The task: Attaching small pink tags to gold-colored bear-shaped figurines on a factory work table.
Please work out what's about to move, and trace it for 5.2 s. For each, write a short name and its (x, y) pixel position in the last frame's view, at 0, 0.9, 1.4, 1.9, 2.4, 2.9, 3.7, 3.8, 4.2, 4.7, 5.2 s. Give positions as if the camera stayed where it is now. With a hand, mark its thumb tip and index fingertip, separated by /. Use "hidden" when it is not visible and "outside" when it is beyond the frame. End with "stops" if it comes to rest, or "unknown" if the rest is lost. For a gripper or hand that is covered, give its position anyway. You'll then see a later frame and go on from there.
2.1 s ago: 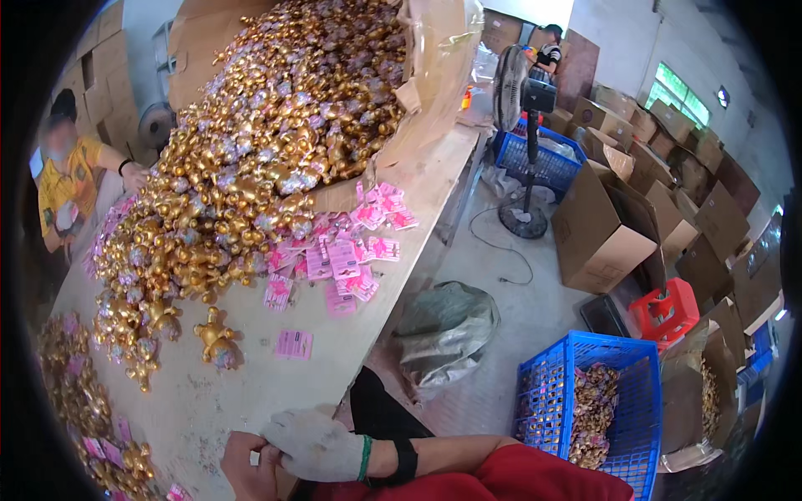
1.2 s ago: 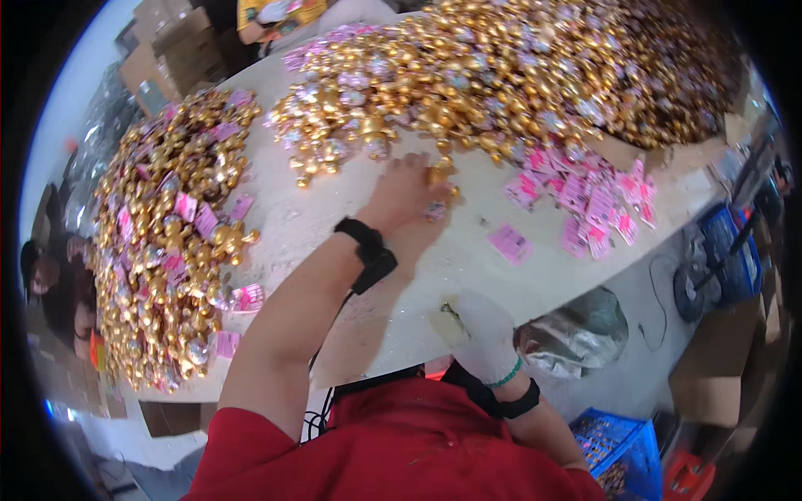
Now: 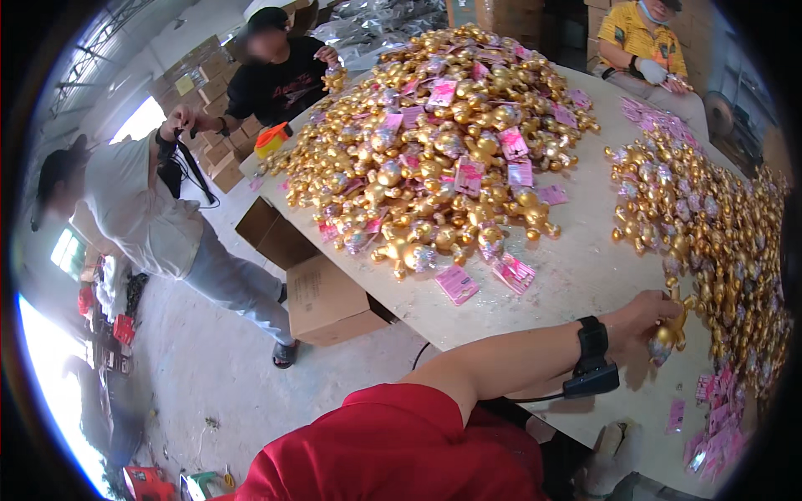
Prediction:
gold bear figurine: (668, 332) (629, 326) (624, 327) (611, 326) (608, 334) (603, 322) (625, 337) (625, 338) (619, 346) (612, 339) (532, 188)
left hand: (681, 313)/(682, 317) (624, 298)/(639, 311) (620, 301)/(634, 312) (608, 300)/(619, 309) (609, 309)/(618, 321) (602, 316)/(615, 319) (628, 345)/(628, 324) (629, 350)/(626, 322) (623, 363)/(622, 328) (621, 352)/(620, 320) (534, 178)/(536, 179)
right hand: (614, 427)/(617, 427) (615, 424)/(617, 429) (614, 424)/(617, 426) (614, 423)/(622, 422) (613, 422)/(620, 422) (607, 422)/(609, 421) (598, 401)/(615, 383) (599, 399)/(614, 384) (596, 404)/(606, 389) (600, 395)/(596, 389) (601, 391)/(601, 382)

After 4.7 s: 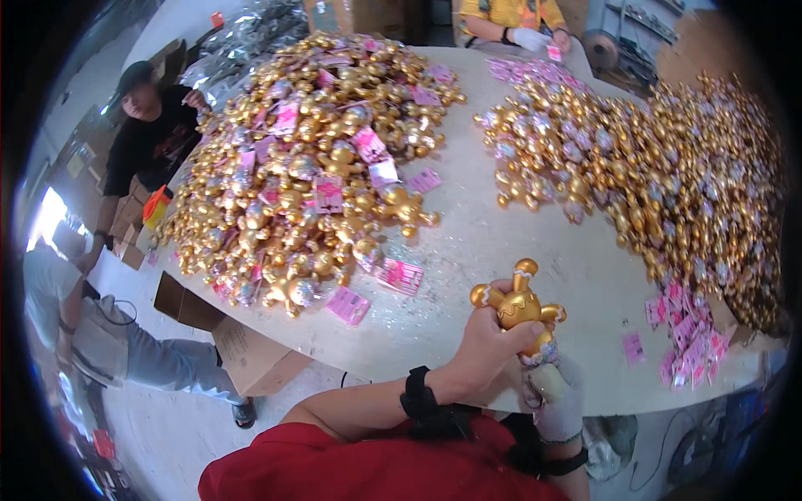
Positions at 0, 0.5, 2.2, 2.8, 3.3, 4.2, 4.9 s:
gold bear figurine: (521, 313) (390, 187) hidden hidden hidden hidden hidden
pink paper tag: (633, 348) (633, 348) (609, 316) (606, 351) (613, 342) hidden hidden
left hand: (537, 322)/(526, 288) (391, 175)/(394, 175) (594, 295)/(594, 294) (609, 342)/(610, 340) (589, 352)/(594, 348) (594, 385)/(603, 378) (572, 349)/(570, 342)
right hand: (534, 366)/(527, 361) (536, 358)/(534, 349) (572, 383)/(580, 366) (604, 363)/(593, 333) (612, 351)/(613, 335) (565, 394)/(598, 339) (568, 366)/(573, 357)

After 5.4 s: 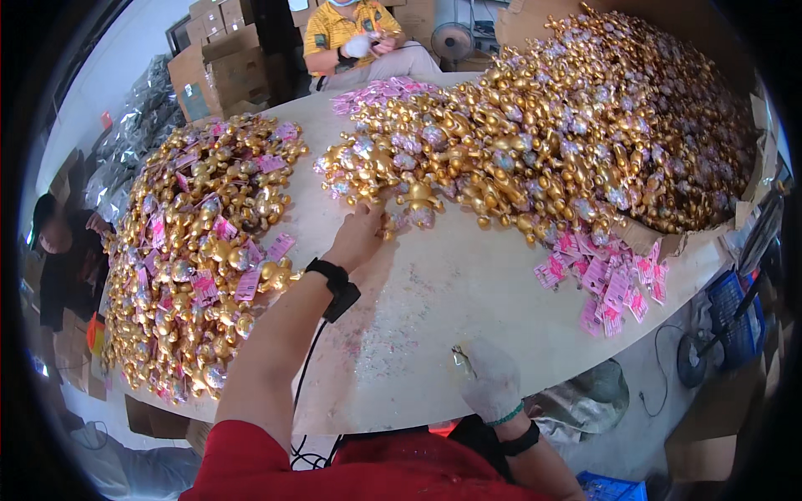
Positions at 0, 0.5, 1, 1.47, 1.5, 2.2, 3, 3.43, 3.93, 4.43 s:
gold bear figurine: (376, 215) (384, 272) (404, 433) (417, 447) (417, 447) (426, 468) (424, 441) (233, 261) hidden hidden
pink paper tag: hidden hidden hidden (463, 421) (465, 420) (474, 433) (484, 450) (272, 247) hidden hidden
left hand: (382, 239)/(380, 219) (385, 288)/(385, 261) (406, 452)/(418, 424) (418, 467)/(423, 449) (418, 468)/(423, 450) (424, 486)/(424, 466) (426, 458)/(430, 434) (235, 265)/(232, 239) (251, 279)/(260, 250) (526, 274)/(521, 262)
right hand: (457, 360)/(458, 351) (451, 360)/(458, 350) (455, 432)/(459, 422) (457, 452)/(466, 448) (457, 454)/(467, 449) (456, 474)/(464, 470) (475, 453)/(468, 432) (468, 398)/(464, 384) (479, 378)/(476, 368) (471, 385)/(476, 378)

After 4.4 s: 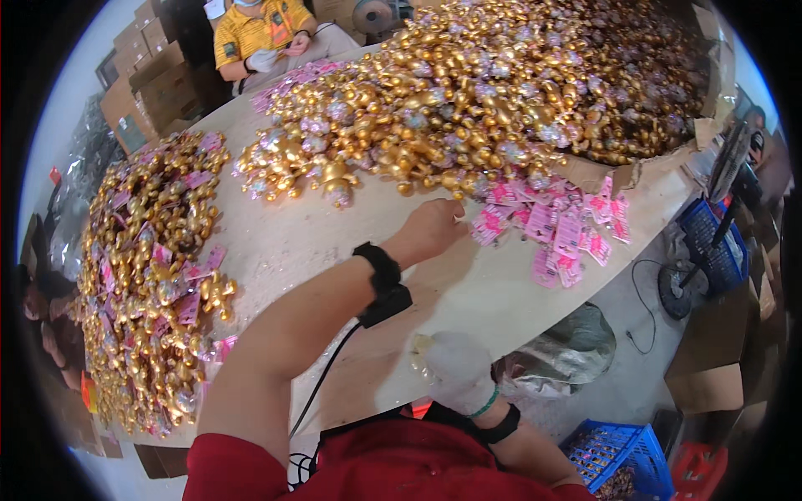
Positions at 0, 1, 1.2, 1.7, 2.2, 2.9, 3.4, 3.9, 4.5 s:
pink paper tag: (486, 225) (418, 308) (428, 339) (448, 350) (474, 341) (483, 335) (426, 361) (435, 361) (445, 361)
left hand: (463, 236)/(457, 223) (417, 308)/(412, 290) (407, 316)/(424, 323) (424, 348)/(445, 320) (424, 354)/(436, 350) (411, 336)/(420, 335) (425, 325)/(433, 329) (416, 331)/(412, 312) (327, 196)/(342, 174)
right hand: (419, 365)/(422, 356) (423, 330)/(423, 321) (434, 332)/(437, 324) (446, 348)/(442, 325) (470, 333)/(465, 311) (482, 321)/(474, 308) (413, 363)/(423, 293) (420, 342)/(417, 324) (452, 306)/(443, 313)

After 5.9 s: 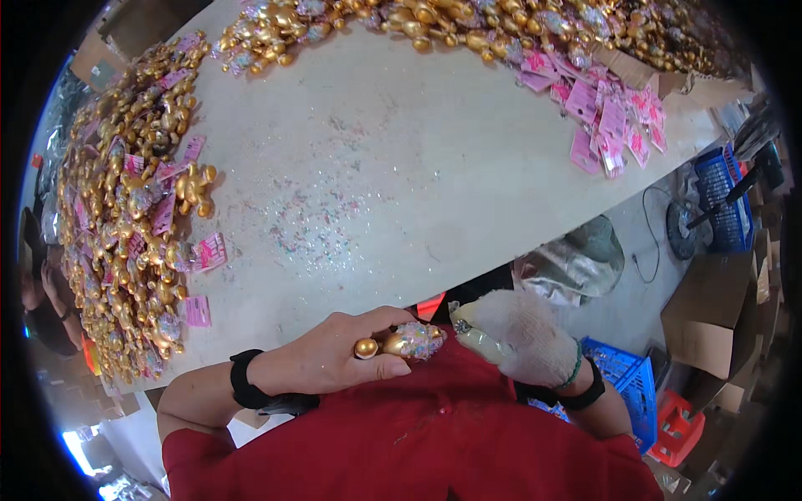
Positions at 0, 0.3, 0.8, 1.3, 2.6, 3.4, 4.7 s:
gold bear figurine: (403, 342) (415, 352) (423, 358) (426, 365) (419, 375) (414, 339) hidden
left hand: (407, 371)/(412, 326) (417, 379)/(420, 341) (426, 382)/(423, 346) (432, 391)/(425, 356) (427, 396)/(416, 364) (433, 358)/(416, 322) (243, 294)/(229, 236)
right hand: (464, 335)/(457, 318) (466, 354)/(476, 349) (477, 362)/(481, 354) (473, 371)/(473, 362) (450, 376)/(449, 369) (467, 308)/(476, 304) (493, 205)/(482, 178)

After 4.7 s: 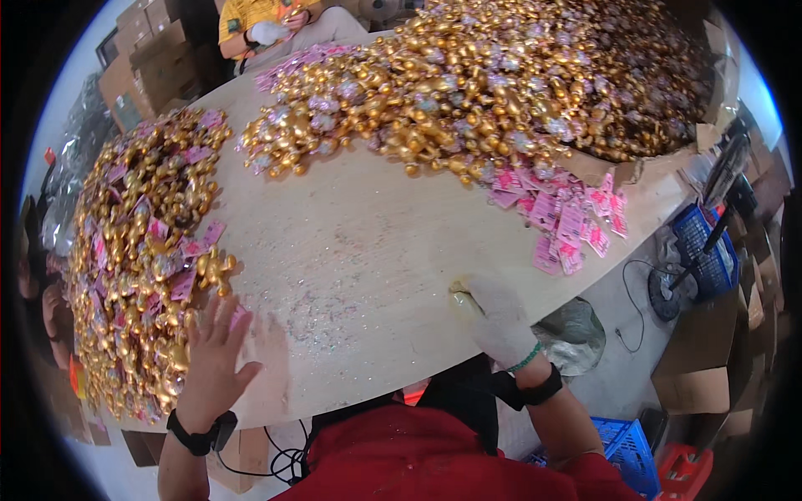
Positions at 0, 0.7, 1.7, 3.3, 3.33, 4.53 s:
bunch of gold bear figurines: (286, 140) (288, 134) (343, 211) (370, 224) (378, 205) (378, 205)
left hand: (254, 367)/(248, 317) (276, 126)/(256, 109) (345, 177)/(329, 154) (367, 297)/(363, 248) (365, 301)/(361, 249) (550, 221)/(543, 223)
right hand: (466, 309)/(457, 288) (461, 322)/(460, 310) (466, 313)/(466, 305) (471, 310)/(469, 300) (472, 311)/(470, 300) (451, 331)/(453, 325)

